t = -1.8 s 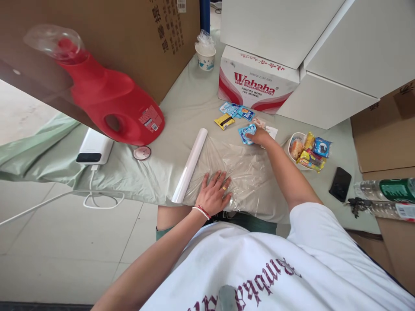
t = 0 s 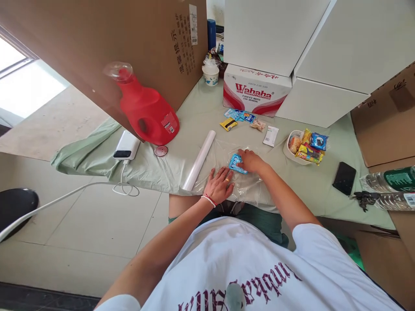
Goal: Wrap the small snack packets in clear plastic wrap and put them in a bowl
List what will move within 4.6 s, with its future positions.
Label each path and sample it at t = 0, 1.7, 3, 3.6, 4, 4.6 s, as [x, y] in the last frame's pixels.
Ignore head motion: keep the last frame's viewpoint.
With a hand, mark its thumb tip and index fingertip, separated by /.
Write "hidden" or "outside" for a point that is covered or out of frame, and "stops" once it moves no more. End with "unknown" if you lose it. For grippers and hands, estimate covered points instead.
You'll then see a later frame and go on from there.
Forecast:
clear plastic wrap sheet: [239, 173] [238, 172] [238, 168] [241, 171] [233, 164] [238, 166]
roll of plastic wrap: [200, 161] hidden [178, 158] stops
right hand: [238, 165]/[238, 153] [227, 167]/[225, 157] [226, 168]/[222, 159] stops

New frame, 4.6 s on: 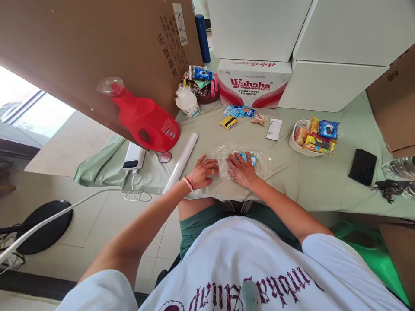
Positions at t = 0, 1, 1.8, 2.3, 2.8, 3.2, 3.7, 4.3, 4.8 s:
light blue snack packet: [246, 159] [240, 164] [242, 166] [243, 167] [240, 169] stops
clear plastic wrap sheet: [241, 164] [233, 168] [234, 170] [234, 172] [236, 172] [235, 173] [234, 168] [235, 170] [237, 166]
left hand: [208, 179]/[220, 176] [212, 182]/[211, 188] [213, 189]/[217, 175] [214, 188]/[217, 175] [214, 189]/[216, 175] [210, 198]/[221, 186] [211, 172]/[214, 174] [212, 171]/[214, 173] [210, 175]/[212, 168]
right hand: [230, 169]/[226, 160] [239, 162]/[237, 149] [242, 167]/[241, 156] [245, 170]/[243, 164] [238, 171]/[235, 165] [252, 188]/[249, 176] [254, 166]/[251, 167] [236, 158]/[233, 160] [224, 146]/[231, 148]

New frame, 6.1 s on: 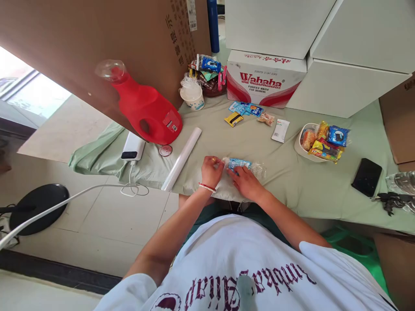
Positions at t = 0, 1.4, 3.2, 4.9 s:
light blue snack packet: [239, 165] [232, 164] [329, 136] hidden
clear plastic wrap sheet: [243, 167] [232, 164] [329, 136] hidden
left hand: [224, 163]/[223, 164] [221, 187]/[227, 182] [220, 181]/[222, 176] [216, 184]/[224, 168]
right hand: [234, 181]/[226, 172] [222, 168]/[230, 162] [321, 154]/[316, 142] [343, 126]/[342, 127]

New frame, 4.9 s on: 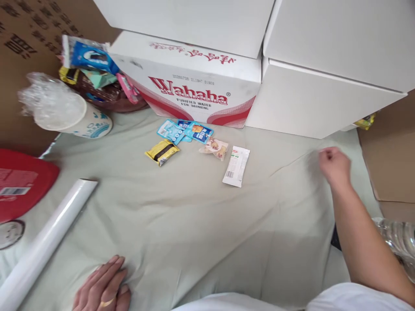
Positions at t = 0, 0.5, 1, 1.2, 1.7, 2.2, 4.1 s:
white paper cup: [79, 118] [79, 118] [61, 108] [53, 111] [183, 203] [186, 227] [187, 266]
wad of crumpled clear plastic: [49, 99] [49, 99] [26, 93] [16, 97] [172, 213] [171, 238] [247, 152]
left hand: [124, 286]/[126, 268] [88, 276]/[104, 266] [85, 130]/[91, 120] [61, 126]/[58, 115] [162, 243]/[176, 230] [154, 274]/[174, 255] [161, 309]/outside
right hand: [320, 152]/[318, 152] [231, 163]/[236, 152] [287, 271]/[287, 257] [314, 281]/[310, 273] [194, 270]/[197, 235] [178, 250]/[181, 220] [270, 193]/[285, 167]

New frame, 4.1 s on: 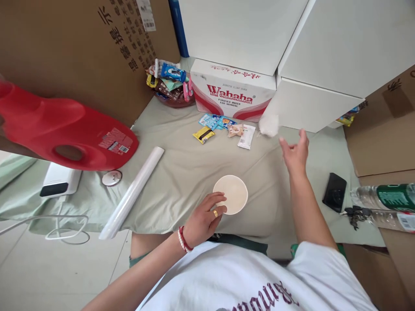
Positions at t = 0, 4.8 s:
wad of crumpled clear plastic: [269, 124] [273, 132]
left hand: [219, 212]/[228, 214] [194, 168]/[197, 166]
right hand: [281, 149]/[289, 137] [298, 178]/[295, 176]

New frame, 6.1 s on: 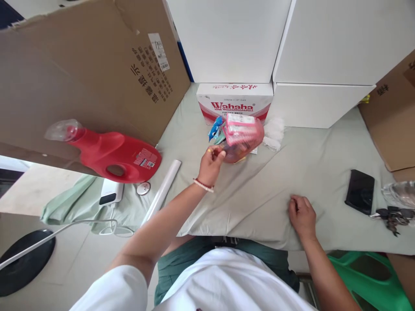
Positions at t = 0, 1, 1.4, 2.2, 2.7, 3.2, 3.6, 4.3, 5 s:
translucent pink bowl: [241, 141] [301, 139] [319, 139] [318, 142] stops
small crumpled piece of clear plastic: hidden hidden hidden [282, 202] [235, 210] [233, 210] [223, 210] [224, 222] [228, 215]
left hand: [226, 151]/[221, 153] [202, 155]/[202, 155] [205, 138]/[203, 136] [219, 227]/[224, 235] [229, 215]/[225, 212] [216, 209]/[217, 213] [211, 200]/[208, 205] [218, 208]/[216, 213] [215, 207]/[216, 213]

